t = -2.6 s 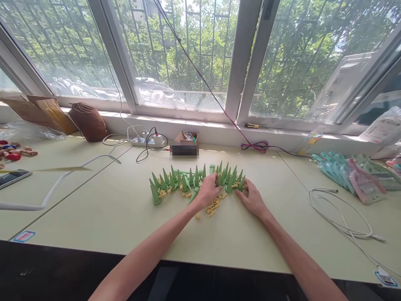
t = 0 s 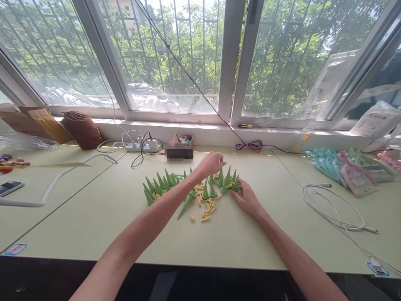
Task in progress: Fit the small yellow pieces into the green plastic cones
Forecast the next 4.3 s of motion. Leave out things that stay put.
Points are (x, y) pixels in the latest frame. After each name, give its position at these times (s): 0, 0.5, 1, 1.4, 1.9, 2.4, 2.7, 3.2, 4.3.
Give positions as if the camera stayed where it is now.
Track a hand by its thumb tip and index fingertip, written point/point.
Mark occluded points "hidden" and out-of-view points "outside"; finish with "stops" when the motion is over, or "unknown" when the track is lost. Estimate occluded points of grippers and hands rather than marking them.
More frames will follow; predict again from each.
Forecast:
green plastic cone: (187, 203) (187, 203) (187, 203) (187, 203) (186, 204) (186, 186) (188, 194) (190, 194) (187, 196)
left hand: (225, 163)/(222, 167) (219, 170)/(218, 172) (170, 161)/(170, 164) (189, 203)/(190, 195) (191, 206)/(195, 196) (192, 189)/(195, 179) (194, 195)/(195, 187) (194, 197)/(195, 189) (194, 195)/(192, 188)
right hand: (232, 190)/(233, 178) (232, 190)/(234, 178) (238, 186)/(248, 172) (212, 196)/(210, 186) (208, 187)/(207, 179) (207, 194)/(205, 191) (194, 218)/(198, 221) (195, 217)/(196, 222) (205, 201)/(202, 207)

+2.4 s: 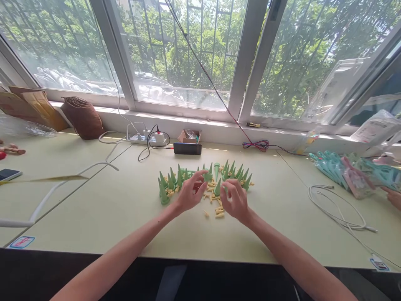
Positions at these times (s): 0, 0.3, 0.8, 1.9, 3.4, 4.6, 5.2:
green plastic cone: (206, 181) (206, 189) (207, 189) (206, 190) (200, 184) (202, 184) (207, 191)
small yellow plastic piece: hidden hidden hidden (214, 195) (203, 194) (207, 188) (208, 203)
left hand: (207, 184)/(209, 175) (207, 190)/(207, 182) (206, 192)/(207, 185) (208, 190)/(205, 183) (202, 182)/(199, 176) (201, 181)/(201, 176) (208, 192)/(204, 191)
right hand: (222, 190)/(220, 187) (206, 213)/(209, 216) (206, 212)/(208, 217) (218, 196)/(216, 202) (206, 202)/(202, 198) (218, 198)/(207, 189) (209, 204)/(209, 205)

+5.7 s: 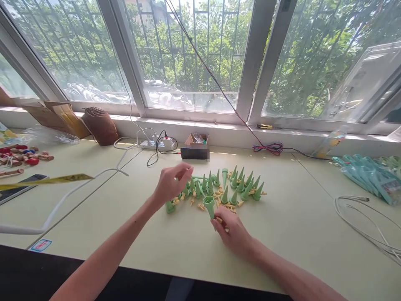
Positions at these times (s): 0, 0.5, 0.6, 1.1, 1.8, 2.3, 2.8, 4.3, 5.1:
green plastic cone: (210, 207) (205, 213) (205, 213) (205, 212) (205, 212) (205, 211) (208, 208) (217, 202) (218, 209)
left hand: (192, 173)/(192, 176) (190, 161)/(188, 161) (192, 163)/(190, 160) (192, 163)/(192, 159) (194, 161)/(193, 157) (194, 161)/(193, 157) (189, 158)/(187, 162) (218, 198)/(217, 192) (221, 208)/(218, 206)
right hand: (215, 220)/(216, 226) (213, 225)/(213, 230) (213, 226)/(213, 230) (212, 226)/(213, 230) (212, 225)/(213, 230) (212, 225)/(213, 229) (214, 221)/(215, 226) (229, 204)/(227, 202) (225, 207)/(225, 203)

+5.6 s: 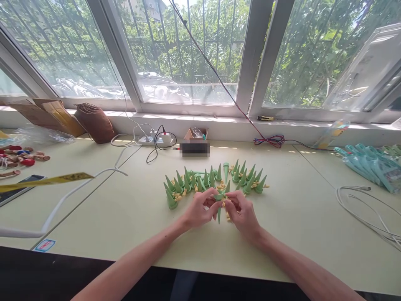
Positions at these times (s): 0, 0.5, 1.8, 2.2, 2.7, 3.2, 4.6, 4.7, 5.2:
left hand: (223, 203)/(219, 201) (225, 203)/(220, 200) (224, 203)/(218, 205) (222, 204)/(220, 203) (222, 198)/(218, 197) (221, 197)/(219, 194) (219, 195)/(216, 192) (219, 195)/(216, 192) (220, 198)/(218, 195)
right hand: (226, 200)/(226, 200) (227, 200)/(228, 210) (227, 200)/(229, 208) (228, 200)/(230, 210) (224, 203)/(224, 206) (224, 203)/(223, 200) (227, 199)/(222, 193) (228, 199)/(222, 194) (228, 201)/(224, 208)

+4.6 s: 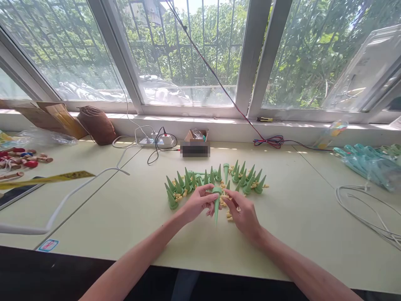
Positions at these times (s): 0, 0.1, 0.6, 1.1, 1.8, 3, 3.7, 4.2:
green plastic cone: (217, 201) (217, 201) (217, 205) (219, 206) (224, 195) (222, 200) (223, 201) (224, 195)
left hand: (219, 195)/(216, 192) (219, 196)/(216, 192) (220, 198)/(219, 196) (222, 203)/(222, 197) (219, 196)/(216, 193) (222, 203)/(223, 209) (221, 207)/(224, 206) (219, 197)/(223, 189)
right hand: (227, 199)/(222, 193) (228, 200)/(222, 194) (228, 201)/(224, 208) (227, 202)/(228, 213) (233, 198)/(233, 207) (231, 201)/(230, 210) (231, 201)/(235, 212) (232, 197)/(231, 206)

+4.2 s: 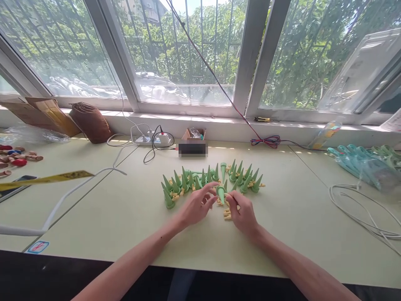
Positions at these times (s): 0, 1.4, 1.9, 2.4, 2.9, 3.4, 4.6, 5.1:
green plastic cone: (221, 194) (218, 203) (218, 203) (217, 206) (219, 201) (219, 204) (216, 198) (208, 190)
small yellow plastic piece: (226, 196) (223, 201) (222, 202) (221, 201) (224, 201) (223, 201) (223, 196) (214, 187)
left hand: (216, 196)/(221, 188) (220, 203)/(221, 200) (220, 202)/(217, 206) (219, 199)/(218, 206) (221, 202)/(219, 204) (221, 201)/(218, 206) (221, 197)/(222, 188) (214, 188)/(209, 181)
right hand: (229, 196)/(229, 205) (225, 201)/(228, 211) (224, 200)/(227, 211) (224, 201)/(229, 212) (225, 200)/(228, 210) (225, 200)/(230, 210) (229, 195)/(228, 207) (224, 198)/(222, 199)

